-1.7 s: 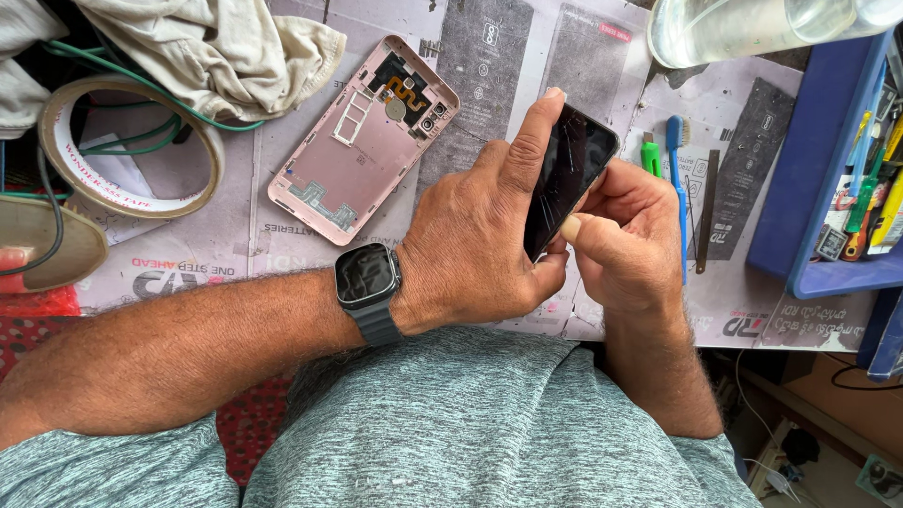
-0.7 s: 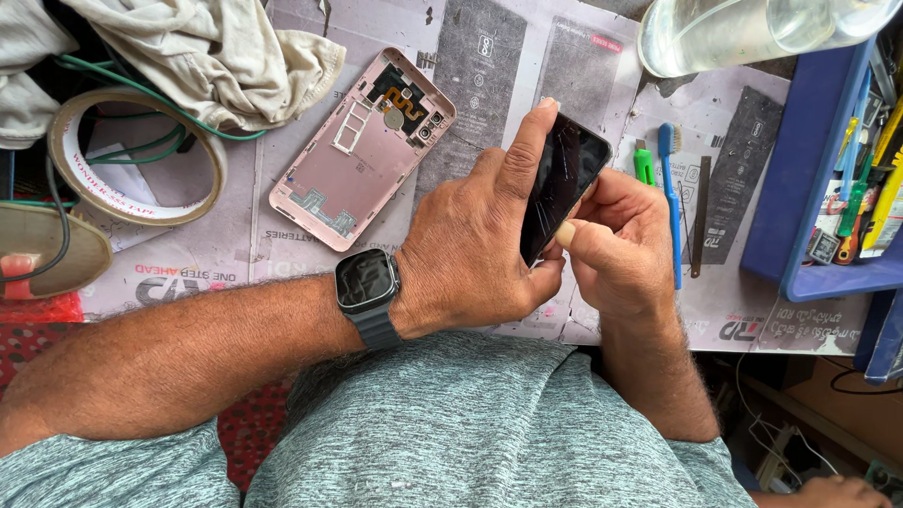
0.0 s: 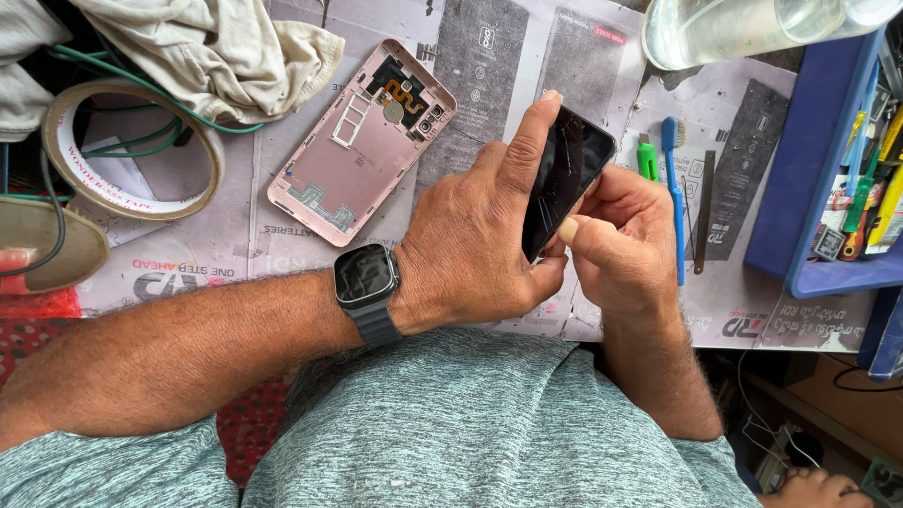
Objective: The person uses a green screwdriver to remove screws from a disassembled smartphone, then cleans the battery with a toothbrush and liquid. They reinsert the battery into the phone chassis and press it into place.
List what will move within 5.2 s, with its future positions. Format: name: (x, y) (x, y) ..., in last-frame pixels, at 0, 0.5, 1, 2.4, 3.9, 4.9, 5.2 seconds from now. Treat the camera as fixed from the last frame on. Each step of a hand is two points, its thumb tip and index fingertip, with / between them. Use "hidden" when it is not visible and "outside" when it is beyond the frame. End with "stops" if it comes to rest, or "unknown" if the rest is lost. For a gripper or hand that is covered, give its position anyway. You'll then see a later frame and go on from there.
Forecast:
left hand: (547, 252)/(540, 91) (573, 268)/(526, 83) (515, 174)/(536, 120) (514, 177)/(531, 136) (566, 252)/(552, 117) (570, 261)/(554, 124) (571, 262)/(556, 124)
right hand: (571, 226)/(558, 200) (560, 231)/(559, 189) (597, 188)/(583, 153) (587, 203)/(582, 158) (587, 210)/(577, 186) (581, 205)/(583, 192) (581, 206)/(584, 191)

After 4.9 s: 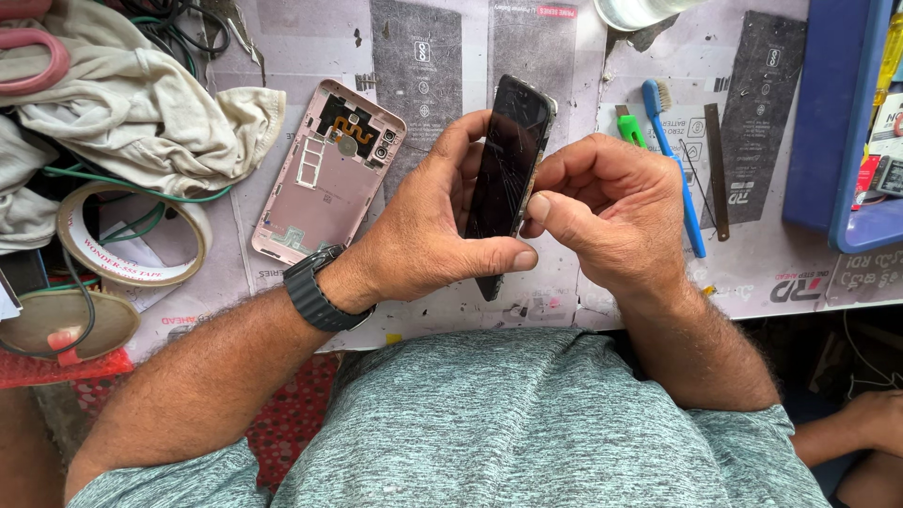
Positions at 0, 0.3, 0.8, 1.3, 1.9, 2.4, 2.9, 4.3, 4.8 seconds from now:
black smartphone with cracked screen and no back cover: (506, 182) (507, 181) (507, 182) (508, 180) (506, 181) (510, 181) (507, 181) (505, 181) (473, 179)
left hand: (530, 263)/(507, 119) (531, 264)/(508, 119) (531, 264)/(509, 119) (531, 264)/(506, 117) (529, 265)/(507, 116) (536, 269)/(508, 117) (538, 267)/(508, 119) (535, 265)/(509, 126) (482, 230)/(463, 84)
right hand: (539, 201)/(541, 187) (539, 202)/(542, 186) (540, 201)/(541, 186) (540, 201)/(542, 184) (540, 198)/(542, 184) (546, 201)/(540, 180) (540, 202)/(536, 179) (540, 201)/(536, 182) (521, 291)/(525, 210)

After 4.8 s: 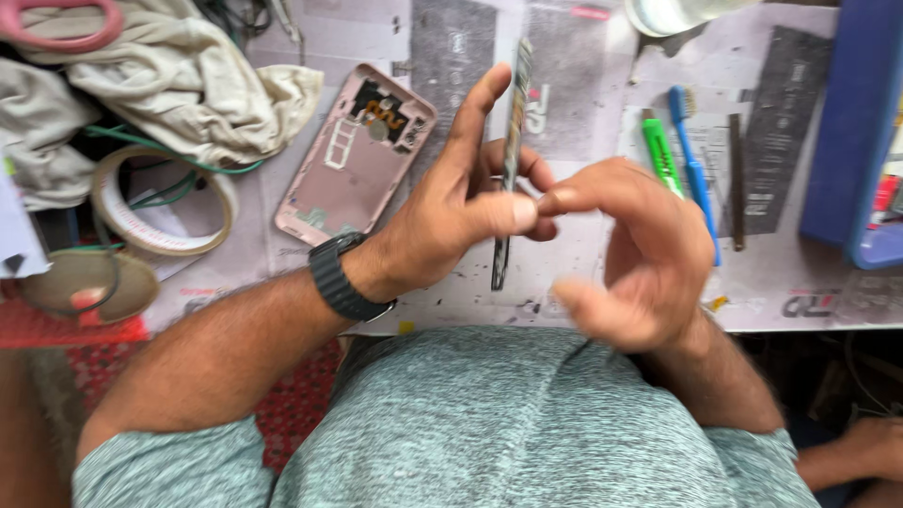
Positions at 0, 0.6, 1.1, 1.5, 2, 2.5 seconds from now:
black smartphone with cracked screen and no back cover: (512, 167) (500, 178) (504, 179) (520, 162) (525, 139) (526, 134)
left hand: (520, 215)/(508, 73) (466, 148)/(510, 150) (469, 141)/(520, 149) (492, 141)/(519, 136) (522, 150)/(543, 134) (522, 146)/(539, 127)
right hand: (555, 279)/(564, 198) (540, 232)/(555, 197) (540, 229)/(558, 197) (581, 233)/(606, 200) (663, 301)/(704, 275) (767, 289)/(781, 291)

